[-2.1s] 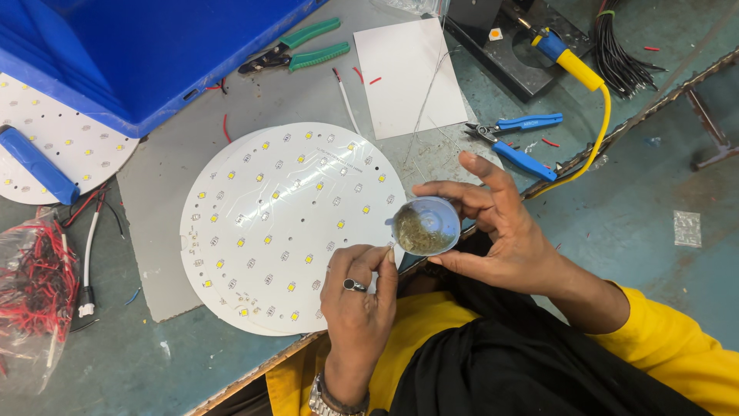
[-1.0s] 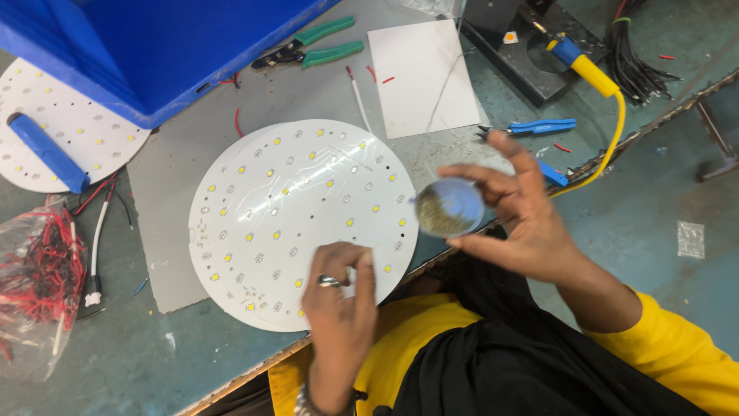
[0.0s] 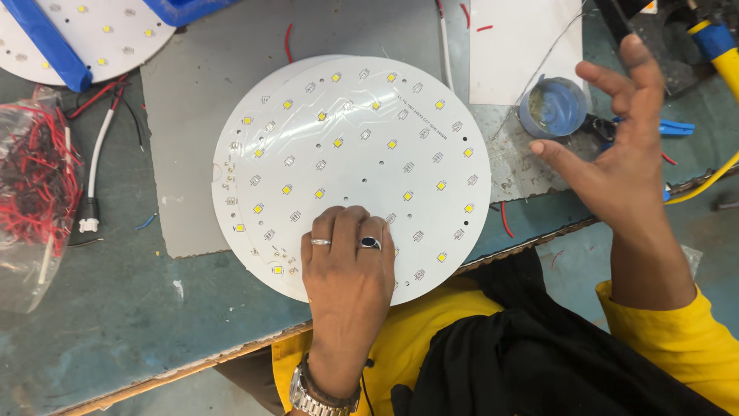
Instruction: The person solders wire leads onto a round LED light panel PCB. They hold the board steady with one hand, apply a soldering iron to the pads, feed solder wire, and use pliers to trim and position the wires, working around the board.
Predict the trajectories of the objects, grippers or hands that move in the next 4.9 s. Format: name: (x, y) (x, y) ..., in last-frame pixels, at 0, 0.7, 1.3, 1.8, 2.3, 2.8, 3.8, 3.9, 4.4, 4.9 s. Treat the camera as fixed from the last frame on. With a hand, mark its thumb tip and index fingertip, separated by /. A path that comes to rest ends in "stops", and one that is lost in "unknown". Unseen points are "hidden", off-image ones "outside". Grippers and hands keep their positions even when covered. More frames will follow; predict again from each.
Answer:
blue-handled cutting pliers: (624, 134) (624, 134) (624, 134) (624, 134) (662, 189) (384, 242) (270, 268) (273, 266) (295, 252) (311, 252)
left hand: (385, 230)/(374, 227) (383, 233)/(373, 235) (325, 263)/(329, 236) (316, 264)/(328, 243) (505, 270)/(549, 210) (437, 242)/(406, 178) (184, 293)/(244, 248) (195, 298)/(245, 250) (251, 287)/(276, 239) (291, 290)/(294, 236)
right hand: (533, 148)/(629, 53) (579, 158)/(681, 72) (601, 185)/(641, 132) (619, 174)/(652, 117) (647, 223)/(727, 152) (558, 302)/(593, 175) (429, 289)/(417, 266) (426, 292)/(413, 267) (411, 298)/(400, 276) (409, 303)/(399, 278)

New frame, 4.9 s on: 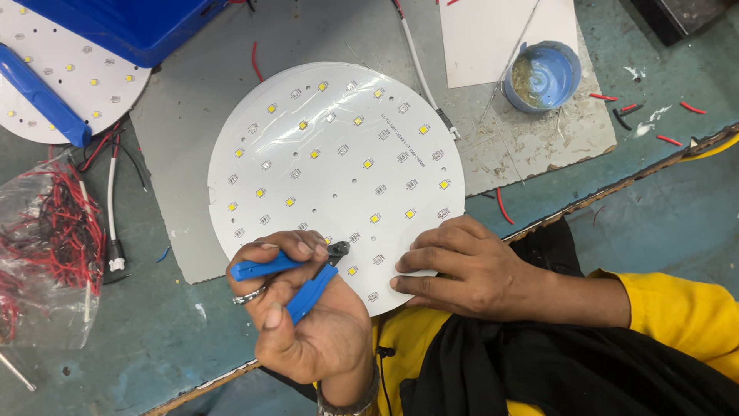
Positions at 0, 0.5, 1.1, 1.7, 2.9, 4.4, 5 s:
blue-handled cutting pliers: (294, 273) (297, 273) (300, 266) (304, 257) stops
round white LED panel: (336, 188) (337, 189) (335, 188) (335, 189) (323, 196) stops
left hand: (277, 314)/(278, 259) (280, 311)/(279, 256) (285, 303)/(281, 250) (295, 283)/(292, 233) (306, 274)/(295, 228) (285, 276)/(280, 245) (287, 276)/(280, 250)
right hand: (412, 301)/(396, 279) (414, 302)/(396, 280) (414, 300)/(396, 279) (415, 300)/(397, 278) (569, 160)/(593, 131) outside unknown

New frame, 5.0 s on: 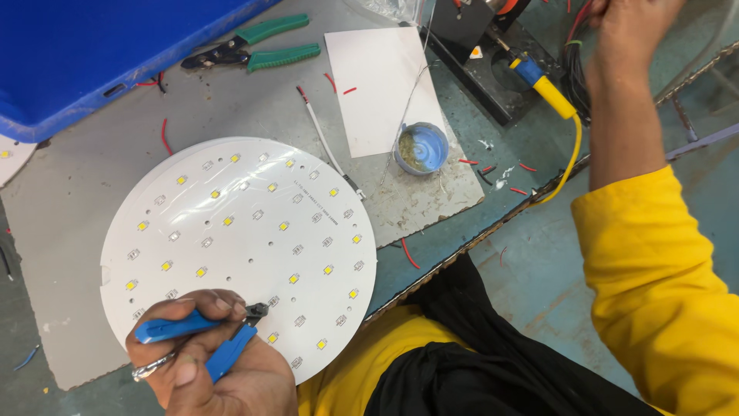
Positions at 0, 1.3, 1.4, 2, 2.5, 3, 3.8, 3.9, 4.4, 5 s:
blue soldering iron: hidden hidden (566, 104) (623, 143) (602, 174) (543, 157) (522, 178) (518, 179) (516, 167) (515, 155)
left hand: (196, 355)/(189, 327) (216, 341)/(222, 316) (215, 341)/(221, 316) (209, 347)/(213, 324) (196, 348)/(218, 348) (197, 349)/(201, 325) (203, 351)/(192, 308) (206, 354)/(196, 310) (208, 353)/(199, 313) (209, 354)/(196, 306)

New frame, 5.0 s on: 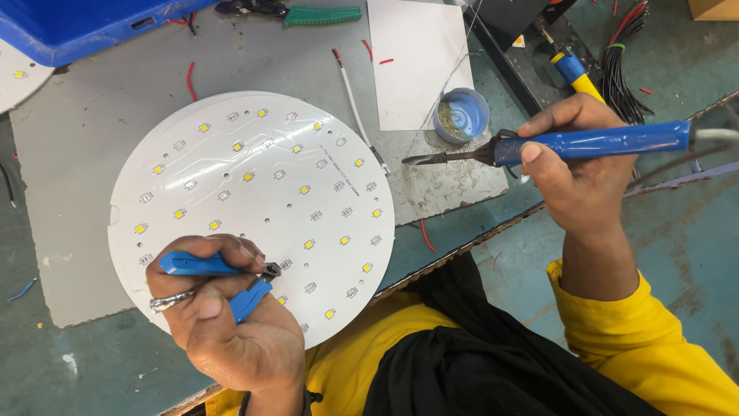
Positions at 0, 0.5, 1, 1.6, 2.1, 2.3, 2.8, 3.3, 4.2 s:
blue soldering iron: (554, 147) (547, 139) (574, 116) (563, 116) (581, 123) (578, 127) (574, 143) (577, 136) (583, 130)
left hand: (220, 306)/(211, 257) (221, 304)/(212, 255) (224, 300)/(222, 260) (234, 289)/(220, 241) (230, 297)/(220, 253) (230, 299)/(231, 262) (228, 301)/(250, 283) (228, 300)/(247, 279) (232, 289)/(220, 238)
right hand: (530, 144)/(537, 139) (522, 136)/(530, 131) (603, 97)/(578, 106) (590, 92)/(573, 112) (579, 105)/(579, 123) (571, 111)/(573, 126) (568, 132)/(573, 137) (582, 120)/(579, 130) (608, 113)/(604, 145)

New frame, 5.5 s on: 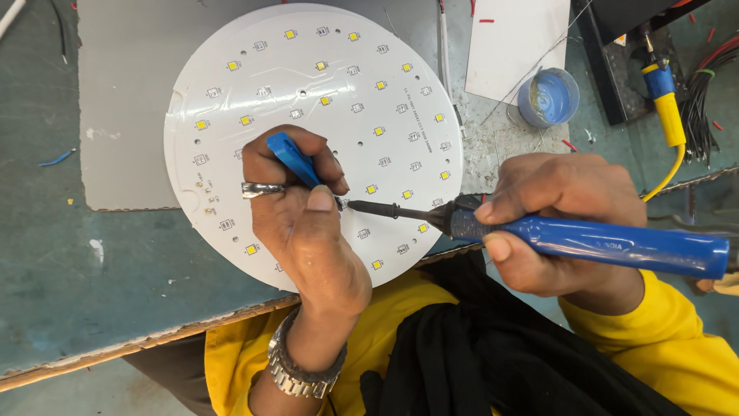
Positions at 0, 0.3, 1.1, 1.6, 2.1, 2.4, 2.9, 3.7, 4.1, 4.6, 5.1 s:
blue soldering iron: (537, 233) (534, 237) (531, 235) (523, 235) (530, 233) (538, 228) (523, 234) (539, 223) (533, 226) (522, 233) (575, 208)
right hand: (488, 237)/(504, 214) (480, 241)/(498, 217) (476, 238)/(501, 216) (467, 239)/(490, 213) (473, 235)/(500, 211) (479, 231)/(508, 209) (463, 236)/(489, 213) (477, 225)/(509, 204) (472, 227)/(502, 207) (462, 235)/(489, 213) (538, 203)/(552, 186)

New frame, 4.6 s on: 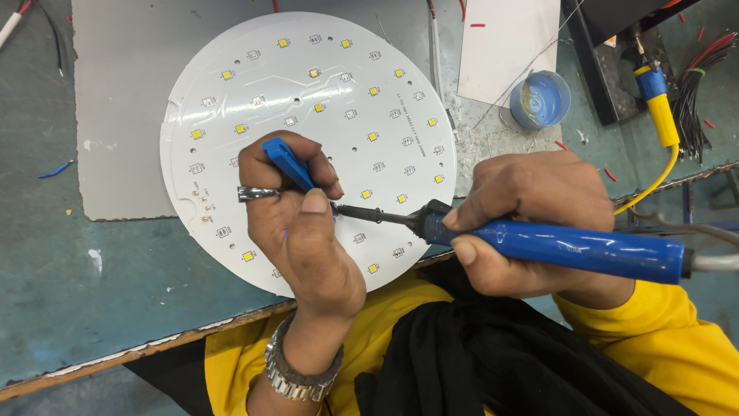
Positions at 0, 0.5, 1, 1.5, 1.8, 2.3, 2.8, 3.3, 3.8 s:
blue-handled cutting pliers: (299, 174) (301, 176) (301, 175) (301, 172) (297, 165) (296, 164) (293, 161) (293, 167) (234, 212)
blue soldering iron: (510, 238) (563, 213) (641, 180) (570, 227) (535, 227) (520, 224) (515, 226) (516, 226) (579, 188)
left hand: (319, 201)/(315, 162) (319, 201)/(314, 162) (316, 200)/(314, 162) (314, 195)/(313, 156) (317, 191)/(319, 152) (315, 187)/(318, 152) (311, 188)/(315, 152) (308, 191)/(308, 152) (213, 260)/(217, 185)
right hand: (453, 241)/(479, 218) (527, 208)/(541, 190) (693, 183)/(672, 182) (555, 226)/(563, 199) (480, 229)/(501, 202) (464, 231)/(476, 201) (460, 231)/(474, 202) (461, 232)/(471, 198) (575, 191)/(578, 166)

